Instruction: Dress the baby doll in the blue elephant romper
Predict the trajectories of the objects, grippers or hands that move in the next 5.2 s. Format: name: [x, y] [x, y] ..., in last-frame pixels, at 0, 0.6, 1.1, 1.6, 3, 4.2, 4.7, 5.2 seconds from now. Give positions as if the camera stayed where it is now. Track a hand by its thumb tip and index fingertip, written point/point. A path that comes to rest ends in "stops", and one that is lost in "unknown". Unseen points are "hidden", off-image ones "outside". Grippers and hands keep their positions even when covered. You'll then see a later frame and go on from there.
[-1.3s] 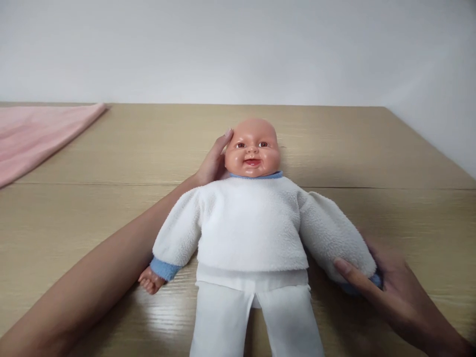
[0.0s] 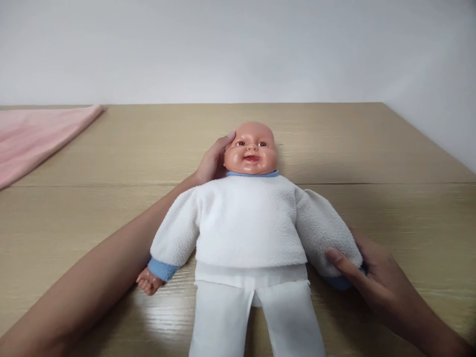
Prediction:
left hand: [235, 127]/[254, 134] [236, 127]/[256, 135] [236, 128]/[254, 134] [236, 127]/[255, 136] [235, 129]/[252, 133] [238, 129]/[255, 137] [236, 131]/[254, 146] [193, 163]/[184, 174]
right hand: [322, 247]/[320, 243] [325, 250]/[317, 234] [324, 248]/[317, 237] [324, 248]/[319, 240] [322, 245]/[319, 243] [361, 217]/[355, 205] [362, 230]/[368, 232] [371, 232]/[368, 238]

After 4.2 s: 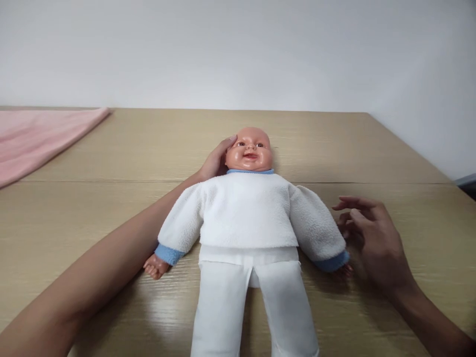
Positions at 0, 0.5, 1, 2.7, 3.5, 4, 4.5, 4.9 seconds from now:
left hand: [239, 132]/[253, 140] [237, 134]/[252, 148] [197, 162]/[189, 172] outside unknown
right hand: [346, 210]/[341, 201] [347, 223]/[352, 224] [354, 224]/[352, 229] unknown

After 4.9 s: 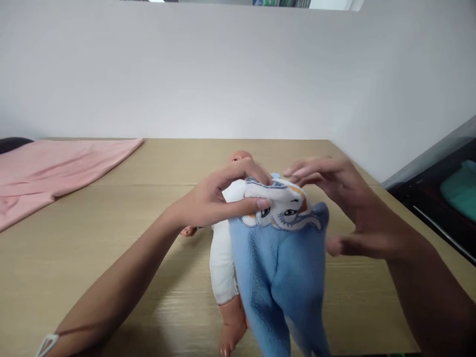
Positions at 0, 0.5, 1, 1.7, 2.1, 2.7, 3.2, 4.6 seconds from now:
blue elephant romper: [279, 253] [250, 217] [253, 221] [251, 215] [250, 210] [260, 202] [258, 199] [252, 187]
left hand: [268, 210]/[265, 195] [252, 189]/[244, 178] [242, 177]/[247, 178] [244, 184]/[251, 181] [224, 220]/[226, 216] [239, 214]/[244, 214] [245, 197]/[250, 204] [221, 196]/[221, 203]
right hand: [317, 253]/[299, 179] [269, 210]/[265, 182] unknown

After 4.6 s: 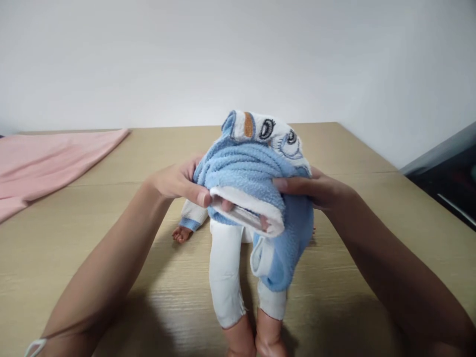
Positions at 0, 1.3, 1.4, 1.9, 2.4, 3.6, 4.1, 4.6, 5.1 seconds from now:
blue elephant romper: [259, 186] [267, 191] [272, 202] [261, 280] [239, 303] [244, 298] [246, 282] [255, 339] [253, 344]
left hand: [215, 204]/[217, 209] [242, 195]/[240, 171] [244, 209]/[241, 182] [229, 289]/[226, 249] [221, 302]/[217, 260] [220, 279]/[219, 241] [220, 267]/[220, 236] [229, 317]/[224, 316] [228, 342]/[237, 299]
right hand: [269, 184]/[244, 178] [273, 193]/[277, 189] [282, 207]/[291, 205] [290, 288]/[303, 289] [258, 297]/[253, 294] [244, 267]/[240, 259] [241, 253]/[240, 240] [254, 305]/[244, 278] [263, 326]/[244, 289]

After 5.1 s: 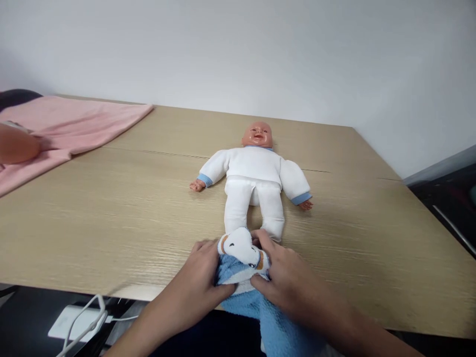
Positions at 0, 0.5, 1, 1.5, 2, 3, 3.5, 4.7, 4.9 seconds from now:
blue elephant romper: [248, 283] [249, 283] [249, 284] [253, 276] [254, 269] [262, 247] [273, 254] [273, 244] [272, 243]
left hand: [228, 279]/[239, 252] [231, 284]/[239, 241] [232, 283]/[241, 242] [240, 272]/[232, 237] [230, 261]/[222, 246] [226, 234]/[225, 224] [272, 184]/[264, 190] [276, 214]/[278, 213] [277, 214]/[274, 211]
right hand: [257, 272]/[245, 246] [265, 281]/[247, 245] [265, 286]/[242, 238] [262, 279]/[245, 233] [259, 264]/[245, 232] [267, 238]/[270, 226] [276, 233]/[282, 222] [292, 202]/[291, 206] [287, 206]/[280, 206]

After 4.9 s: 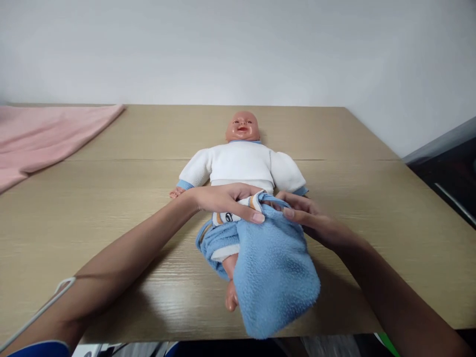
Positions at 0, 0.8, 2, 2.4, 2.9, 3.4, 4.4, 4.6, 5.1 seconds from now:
blue elephant romper: [265, 260] [248, 246] [262, 245] [261, 240] [263, 235] stops
left hand: [267, 225]/[265, 217] [259, 217]/[264, 217] [247, 229]/[257, 234] [248, 234]/[255, 238] [262, 213]/[266, 225] [258, 223]/[253, 230] [256, 230]/[264, 226] [247, 230]/[259, 228] [247, 231]/[248, 230]
right hand: [279, 211]/[271, 209] [294, 285]/[250, 230] [309, 261]/[260, 227] [302, 280]/[257, 257] [300, 241]/[271, 227] [308, 263]/[274, 244] [291, 239]/[265, 223] [295, 237]/[277, 229] [301, 241]/[260, 219]

